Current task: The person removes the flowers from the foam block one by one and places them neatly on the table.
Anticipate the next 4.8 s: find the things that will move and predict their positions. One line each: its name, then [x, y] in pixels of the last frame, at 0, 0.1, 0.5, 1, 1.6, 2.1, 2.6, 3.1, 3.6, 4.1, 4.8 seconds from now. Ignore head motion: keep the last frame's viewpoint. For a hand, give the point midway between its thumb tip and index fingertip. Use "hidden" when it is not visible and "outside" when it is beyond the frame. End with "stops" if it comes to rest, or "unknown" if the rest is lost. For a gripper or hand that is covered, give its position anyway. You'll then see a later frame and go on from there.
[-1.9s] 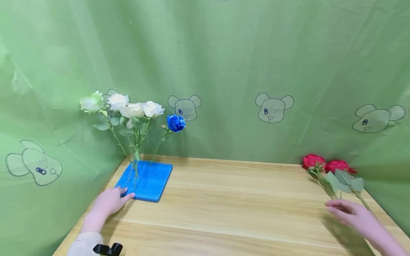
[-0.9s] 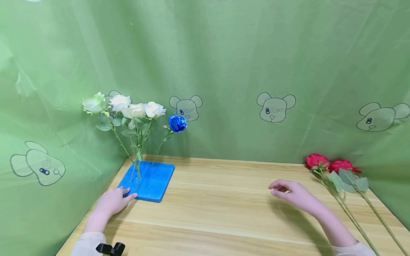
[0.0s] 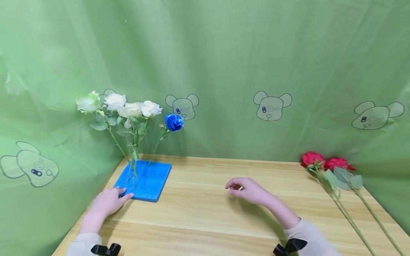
right hand: [237, 189] [234, 189] [219, 192] [202, 194] [181, 196] [167, 195] [160, 187] [154, 183] [150, 181] [146, 180] [144, 180]

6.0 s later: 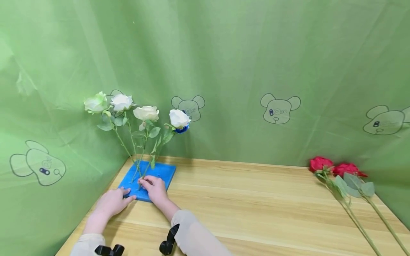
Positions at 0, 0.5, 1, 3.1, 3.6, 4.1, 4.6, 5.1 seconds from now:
white rose: [164, 139] [177, 142] [186, 149] [209, 170] [222, 173] [236, 176] [244, 177] [257, 180]
right hand: [151, 180] [154, 181] [160, 185] [191, 209] [208, 214] [222, 215] [237, 217] [254, 221]

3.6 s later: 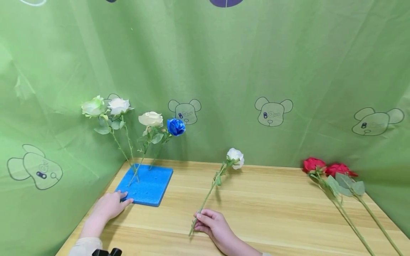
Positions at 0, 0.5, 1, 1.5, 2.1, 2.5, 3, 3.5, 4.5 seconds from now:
white rose: [219, 174] [232, 177] [241, 178] [253, 180] [270, 181] [279, 181] [293, 182] [299, 184] [304, 187]
right hand: [205, 215] [219, 216] [234, 217] [250, 221] [272, 223] [284, 223] [302, 225] [317, 224] [332, 226]

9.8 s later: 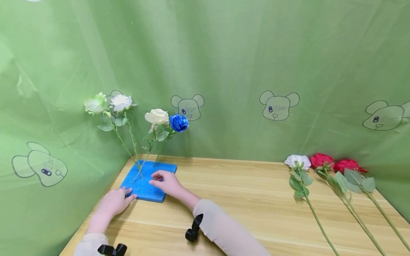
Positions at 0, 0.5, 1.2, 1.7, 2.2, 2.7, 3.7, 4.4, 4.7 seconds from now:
cream rose: [154, 138] [154, 138] [154, 139] [154, 144] [152, 147] [160, 145] [171, 148] [195, 151] [204, 153]
right hand: [162, 178] [158, 170] [153, 163] [153, 164] [153, 164] [156, 159] [171, 174] [195, 181] [206, 183]

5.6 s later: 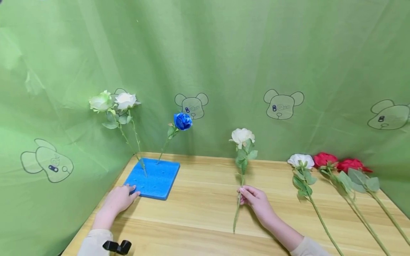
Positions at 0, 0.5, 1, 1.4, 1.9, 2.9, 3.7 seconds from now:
cream rose: [243, 161] [263, 167] [274, 175] [280, 178] [285, 179] [289, 181] [289, 181]
right hand: [247, 190] [265, 194] [279, 198] [287, 196] [292, 196] [302, 201] [297, 193]

